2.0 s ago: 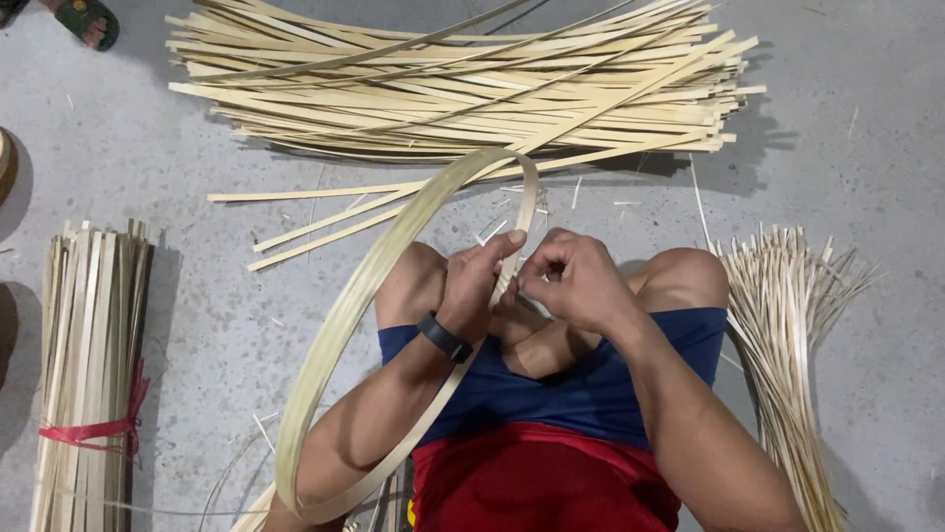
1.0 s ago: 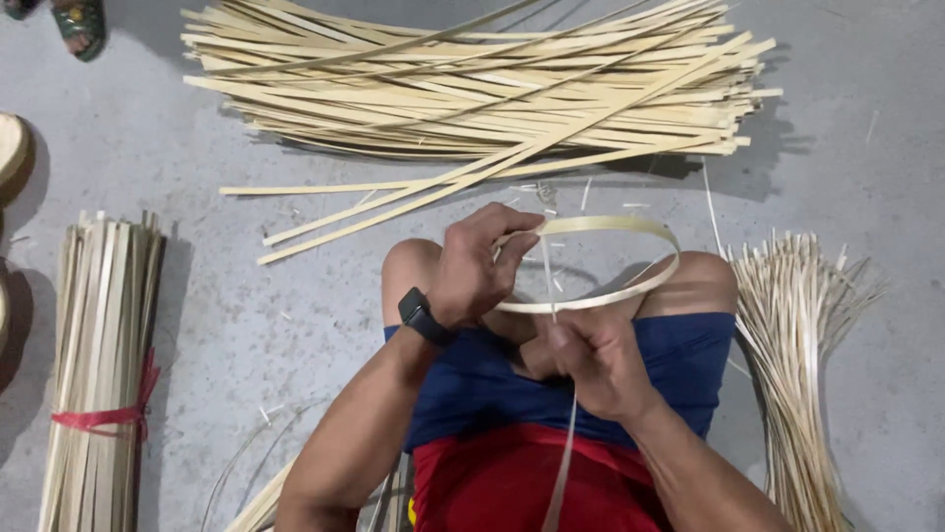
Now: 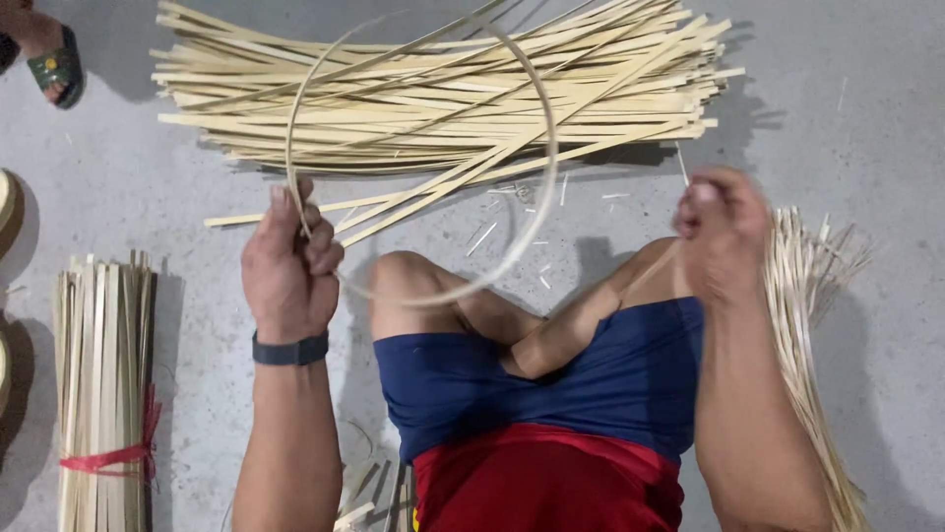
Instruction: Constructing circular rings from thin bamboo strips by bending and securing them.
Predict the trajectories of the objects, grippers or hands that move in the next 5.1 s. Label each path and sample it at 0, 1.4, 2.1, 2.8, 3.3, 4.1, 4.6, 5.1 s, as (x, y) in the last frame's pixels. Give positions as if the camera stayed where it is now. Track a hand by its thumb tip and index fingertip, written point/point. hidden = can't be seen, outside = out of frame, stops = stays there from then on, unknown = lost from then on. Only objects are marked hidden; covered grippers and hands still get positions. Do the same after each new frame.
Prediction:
pale greenish bamboo ring: (422, 157) (563, 343) (542, 251) (537, 220) (532, 218) (576, 330) hidden hidden
golden flat bamboo strip: (484, 154) (484, 154) (484, 154) (484, 154) (484, 154) (484, 154) (484, 154) (456, 156)
thin whitish bamboo tie: (657, 266) (608, 178) (625, 233) (638, 275) (623, 279) hidden hidden (649, 314)
left hand: (288, 203)/(311, 193) (469, 249)/(483, 278) (417, 172)/(439, 211) (406, 173)/(408, 197) (390, 151)/(405, 185) (345, 239)/(358, 235) (422, 227)/(413, 216) (419, 209)/(422, 204)
right hand: (694, 190)/(689, 183) (484, 288)/(509, 231) (624, 144)/(607, 177) (683, 157)/(668, 210) (691, 159)/(678, 213) (572, 205)/(574, 215) (536, 76)/(523, 114) (649, 230)/(629, 246)

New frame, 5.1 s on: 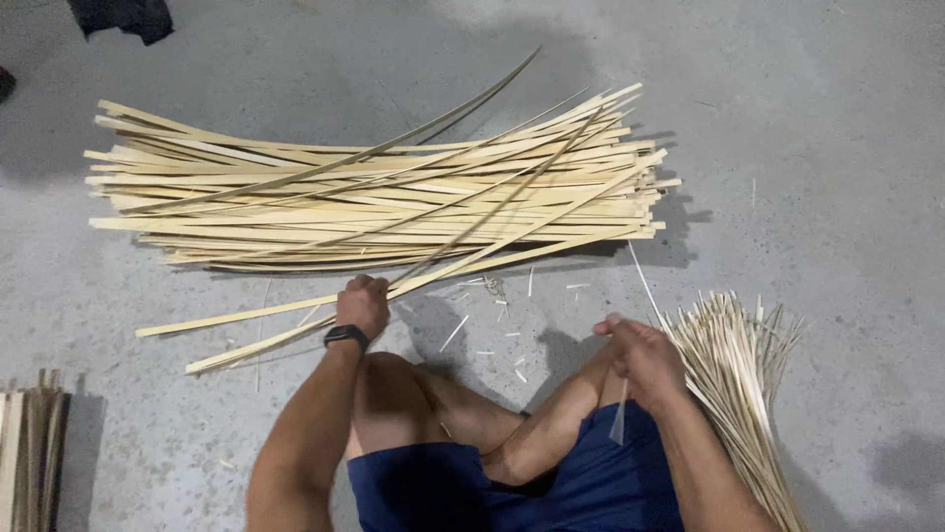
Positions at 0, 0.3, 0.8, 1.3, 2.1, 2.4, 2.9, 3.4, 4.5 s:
golden flat bamboo strip: (428, 262) (442, 377) (603, 420) (637, 522) (543, 491) (546, 491) (552, 488) (588, 494) (522, 403)
thin whitish bamboo tie: (622, 402) (674, 309) hidden hidden (547, 448) (578, 449) (561, 450) (624, 401) (512, 406)
left hand: (380, 295)/(383, 289) (374, 382)/(386, 366) (221, 499)/(225, 500) (195, 352)/(211, 337) (530, 401)/(522, 407) (532, 408)/(522, 416) (526, 409)/(531, 426) (521, 410)/(522, 423) (464, 398)/(478, 400)
right hand: (613, 318)/(595, 333) (751, 268)/(707, 248) (888, 316)/(878, 311) (788, 272)/(812, 245) (587, 413)/(540, 414) (588, 410)/(559, 403) (599, 411)/(549, 416) (600, 427)/(580, 415) (536, 430)/(539, 441)

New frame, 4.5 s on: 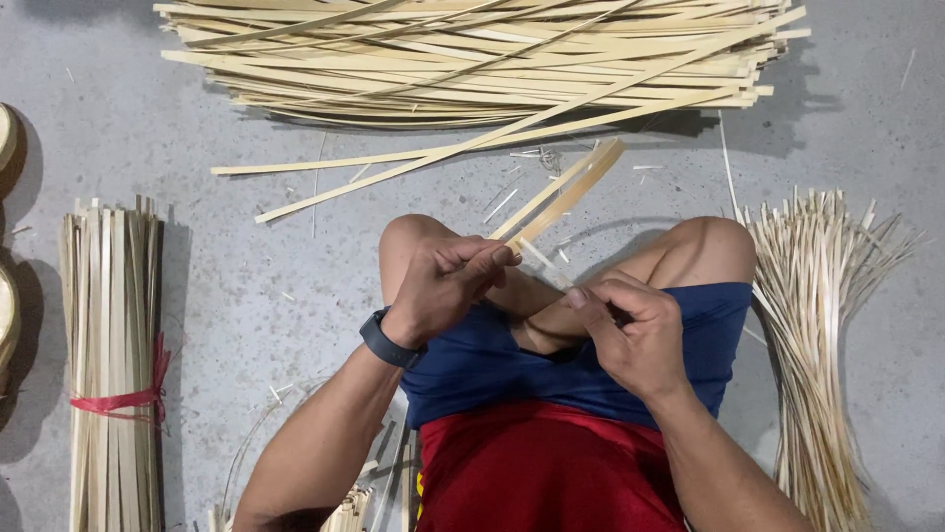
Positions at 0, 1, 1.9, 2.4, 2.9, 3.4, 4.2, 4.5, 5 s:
golden flat bamboo strip: (546, 210) (560, 223) (577, 218) (551, 192) (547, 191) (694, 218) (533, 174) (511, 184) (559, 384)
thin whitish bamboo tie: (551, 267) (506, 208) (504, 235) (543, 258) (563, 261) (619, 268) (501, 209) (485, 216) (497, 236)
left hand: (501, 254)/(517, 260) (524, 266)/(534, 265) (518, 274)/(531, 268) (504, 239)/(522, 245) (540, 258)/(554, 245) (594, 286)/(610, 286) (497, 232)/(493, 209) (466, 245)/(456, 213) (484, 257)/(491, 241)
right hand: (572, 293)/(574, 306) (559, 226)/(565, 211) (523, 227)/(513, 224) (595, 263)/(582, 286) (572, 255)/(564, 241) (583, 202)/(585, 227) (532, 230)/(517, 243) (458, 231)/(420, 230) (492, 216)/(490, 218)

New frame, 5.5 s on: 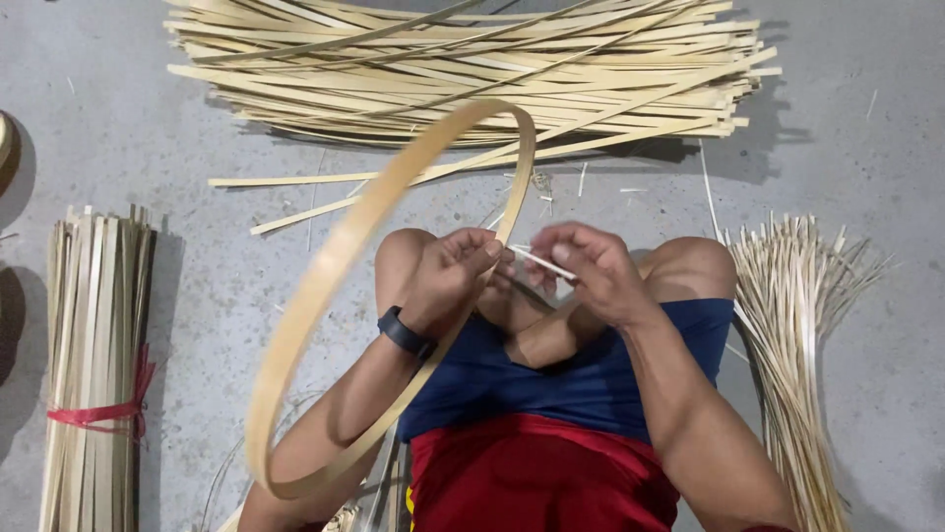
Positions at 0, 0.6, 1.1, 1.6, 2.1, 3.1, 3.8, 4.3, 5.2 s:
golden flat bamboo strip: (391, 301) (475, 358) (496, 367) (590, 271) (582, 266) (549, 233) (522, 134) (473, 146) (481, 110)
thin whitish bamboo tie: (543, 263) (557, 263) (543, 250) (538, 261) (533, 272) (505, 216) (528, 249) hidden hidden
left hand: (495, 242)/(503, 248) (518, 249)/(516, 266) (532, 232)/(512, 260) (539, 254)/(544, 234) (521, 266)/(530, 234) (494, 219)/(499, 219) (515, 243)/(517, 226) (513, 263)/(521, 252) (507, 247)/(500, 219)
right hand: (553, 245)/(537, 240) (543, 254)/(551, 251) (553, 278)/(556, 273) (603, 259)/(575, 282) (534, 293)/(537, 327) (510, 206)/(508, 209) (545, 256)/(553, 274) (698, 256)/(672, 268) (640, 199)/(648, 203)

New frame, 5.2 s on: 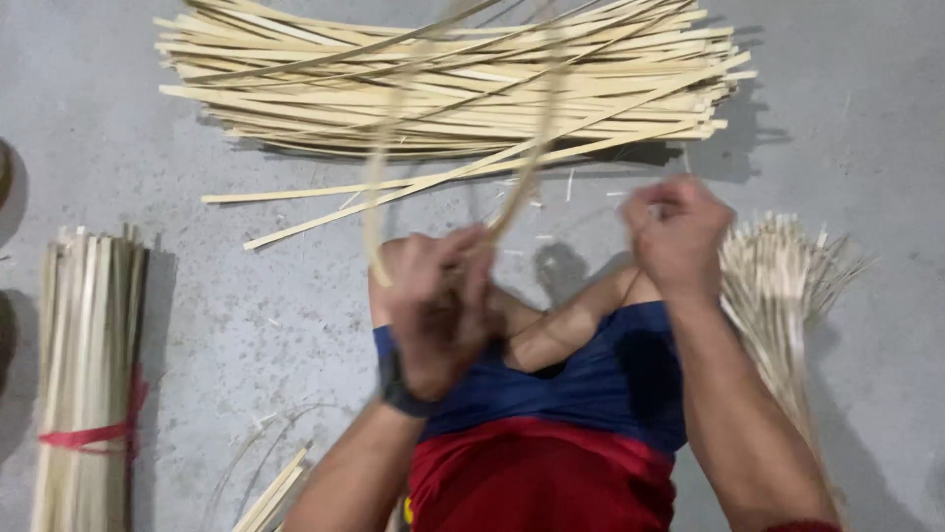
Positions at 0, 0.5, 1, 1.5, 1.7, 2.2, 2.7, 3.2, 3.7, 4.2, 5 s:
golden flat bamboo strip: (465, 126) (603, 352) (599, 362) (553, 185) (542, 223) (503, 302) hidden hidden hidden hidden hidden
pale yellow flat bamboo strip: (503, 155) (503, 155) (503, 155) (503, 155) (503, 155) (503, 155) (503, 155) (475, 132) (582, 266) (599, 312) (539, 319)
left hand: (493, 254)/(486, 227) (495, 226)/(529, 243) (486, 169)/(497, 260) (402, 157)/(417, 187) (420, 146)/(421, 185) (363, 213)/(380, 225) (452, 209)/(440, 195) (456, 193)/(458, 191) (367, 302)/(363, 301) (260, 269)/(242, 265) (557, 272)/(543, 303)
right hand: (622, 208)/(630, 212) (531, 262)/(559, 226) (505, 261)/(554, 243) (713, 161)/(670, 177) (698, 166)/(665, 192) (595, 214)/(582, 211) (573, 235)/(562, 234) (638, 266)/(636, 266) outside (934, 210)/(937, 204) (611, 303)/(548, 295)

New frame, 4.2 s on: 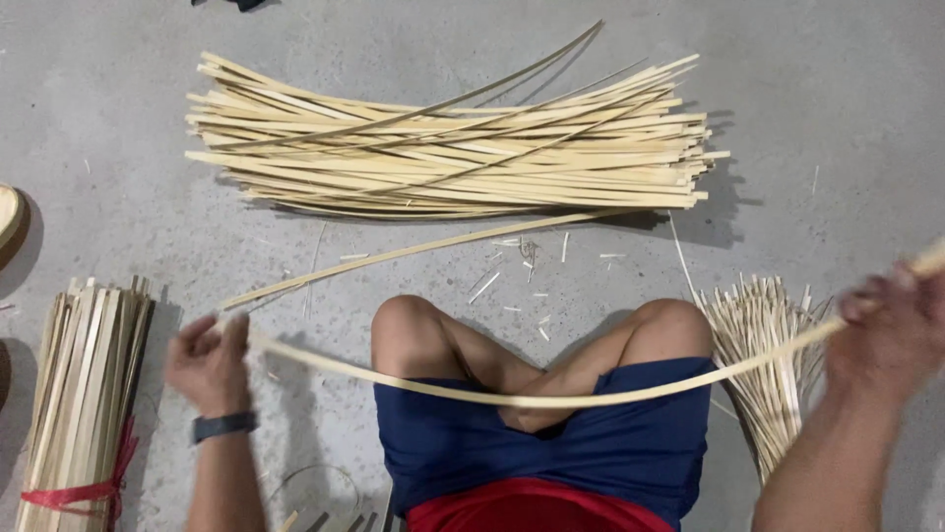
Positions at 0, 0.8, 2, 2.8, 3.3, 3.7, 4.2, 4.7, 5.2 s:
pale yellow flat bamboo strip: (591, 400) (532, 402) (608, 250) (567, 212) (491, 242) (448, 218) (467, 215) (505, 237) (535, 271)
thin whitish bamboo tie: hidden hidden hidden (609, 165) (639, 432) (588, 440) (559, 489) (580, 333) (612, 318)
left hand: (249, 324)/(230, 320) (546, 337)/(533, 367) (421, 314)/(439, 325) (501, 296)/(514, 296) (495, 292)/(511, 294) (447, 281)/(469, 281) (460, 292)/(482, 292) (487, 302)/(504, 307) (502, 319)/(514, 328)
right hand: (889, 278)/(891, 273) (599, 366)/(538, 359) (717, 268)/(710, 265) (652, 293)/(646, 294) (708, 434)/(702, 440) (646, 414)/(678, 362) (575, 500)/(559, 485) (547, 313)/(549, 313) (518, 281)/(520, 282)

